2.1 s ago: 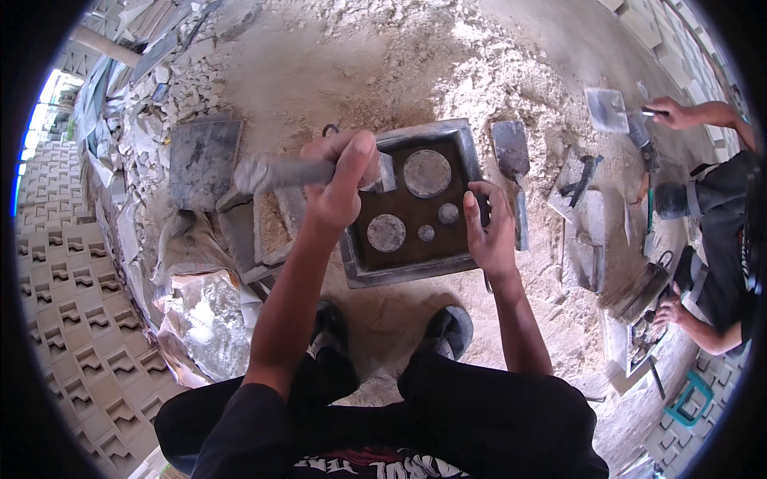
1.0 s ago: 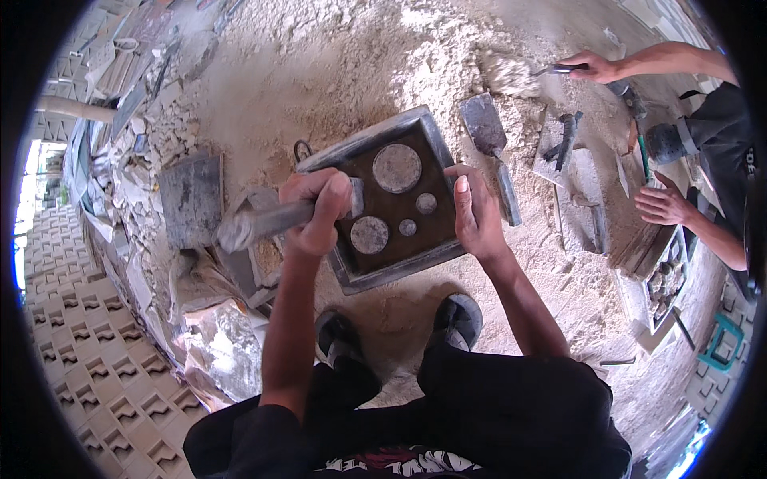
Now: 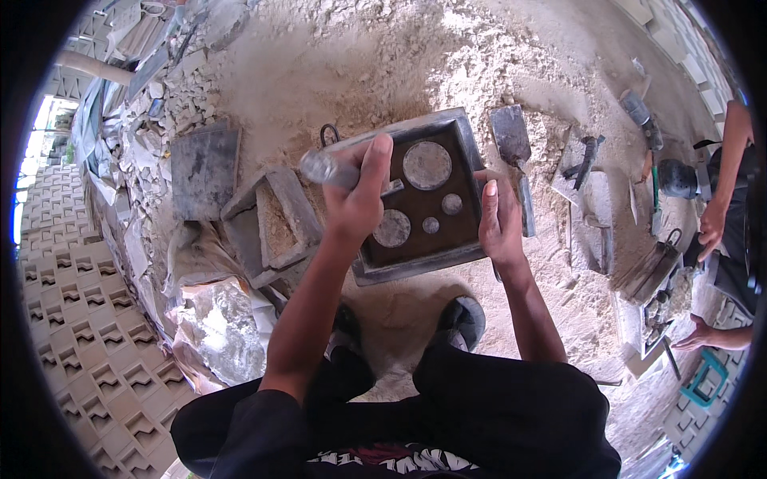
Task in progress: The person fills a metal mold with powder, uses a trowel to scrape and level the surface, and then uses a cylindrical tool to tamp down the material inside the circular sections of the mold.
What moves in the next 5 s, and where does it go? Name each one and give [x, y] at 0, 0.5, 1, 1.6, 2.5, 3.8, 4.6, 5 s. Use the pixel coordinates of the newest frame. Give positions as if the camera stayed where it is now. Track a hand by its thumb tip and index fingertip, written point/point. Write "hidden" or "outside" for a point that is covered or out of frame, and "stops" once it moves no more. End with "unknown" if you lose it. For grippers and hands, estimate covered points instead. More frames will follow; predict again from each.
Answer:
metal tamping rod with flat blade: [348, 176] [351, 207] [346, 224] [328, 204] [359, 209] [373, 185] [329, 176] [320, 205]
left hand: [377, 142]/[369, 188] [384, 182]/[366, 213] [410, 204]/[383, 213] [381, 171]/[357, 207] [393, 163]/[381, 201] [363, 138]/[364, 137] [357, 138]/[362, 140] [355, 136]/[356, 138]
right hand: [491, 185]/[482, 179] [491, 181]/[482, 174] [491, 183]/[483, 176] [494, 184]/[484, 176] [491, 183]/[481, 177] [329, 141]/[349, 185] [280, 132]/[302, 167] [279, 176]/[304, 199]

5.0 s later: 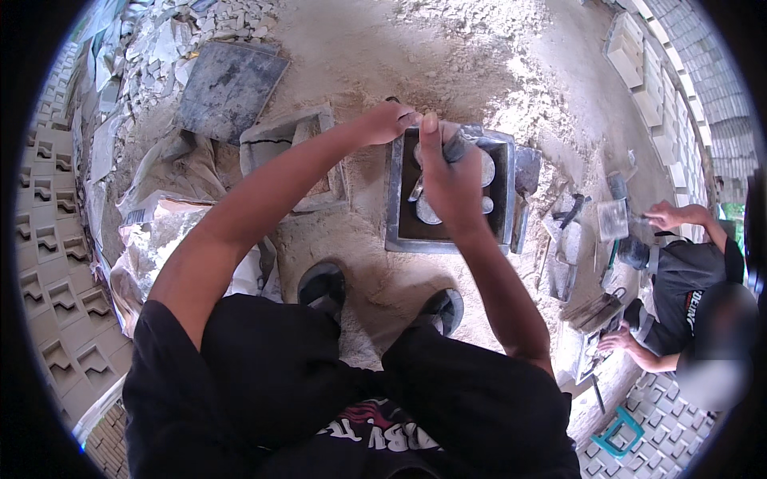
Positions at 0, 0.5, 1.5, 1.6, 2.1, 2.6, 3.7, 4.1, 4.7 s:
metal tamping rod with flat blade: [446, 158] [457, 195] [496, 264] [492, 240] [499, 264] [474, 180] [480, 157] [476, 172] [486, 178]
right hand: [428, 118]/[421, 148] [449, 152]/[437, 186] [461, 250]/[479, 260] [463, 228]/[479, 249] [447, 238]/[467, 257] [434, 161]/[437, 176] [460, 117]/[440, 148] [452, 131]/[449, 168] [459, 160]/[459, 180]

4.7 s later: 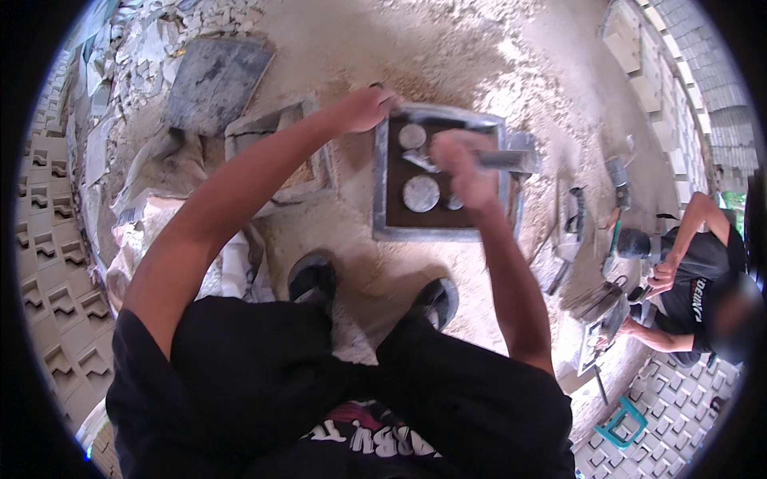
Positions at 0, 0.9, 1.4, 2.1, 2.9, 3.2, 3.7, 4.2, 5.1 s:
metal tamping rod with flat blade: [475, 159] [449, 144] [434, 178] [422, 104] [436, 84] [428, 73] [449, 72] [488, 102] [486, 130]
right hand: [445, 140]/[446, 162] [407, 160]/[440, 165] [383, 198]/[422, 192] [389, 112]/[399, 113] [399, 73]/[420, 99] [420, 25]/[419, 66] [449, 47]/[446, 68] [473, 62]/[469, 103] [465, 97]/[469, 128]

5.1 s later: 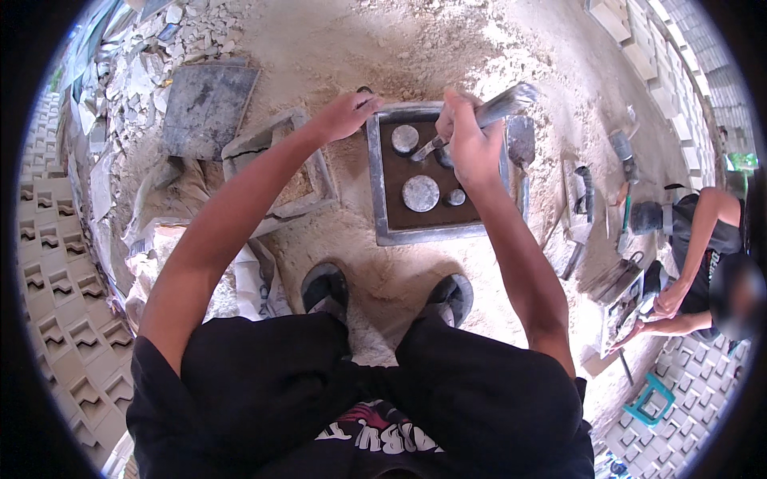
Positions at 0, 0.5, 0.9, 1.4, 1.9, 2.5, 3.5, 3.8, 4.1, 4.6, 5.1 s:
metal tamping rod with flat blade: [475, 121] [435, 141] [448, 122] [432, 153] [431, 233] [483, 222] [573, 257] [499, 226] [561, 255] [561, 260] [550, 243]
left hand: [382, 101]/[373, 110] [399, 130]/[386, 109] [401, 131]/[381, 115] [399, 129]/[381, 112] [403, 130]/[380, 113] [398, 128]/[377, 110] [429, 196]/[436, 193] [431, 183]/[440, 183] [429, 180]/[436, 182] [424, 174]/[430, 179] [422, 171]/[430, 176]
right hand: [448, 89]/[456, 121] [394, 135]/[409, 151] [438, 94]/[428, 113] [404, 118]/[401, 148] [387, 205]/[409, 227] [449, 208]/[471, 234] [602, 265]/[598, 281] [468, 211]/[481, 233] [525, 237]/[524, 256] [549, 244]/[550, 274] [516, 224]/[518, 251]

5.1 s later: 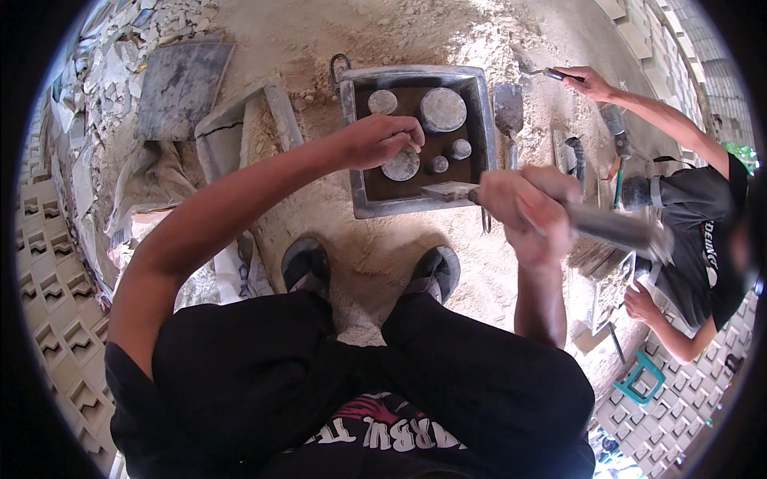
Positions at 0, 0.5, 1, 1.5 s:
metal tamping rod with flat blade: [546, 213] [557, 212] [553, 198] [554, 194]
right hand: [508, 190]/[511, 221] [538, 194]/[536, 224] [523, 175]/[527, 205] [553, 164]/[546, 197]

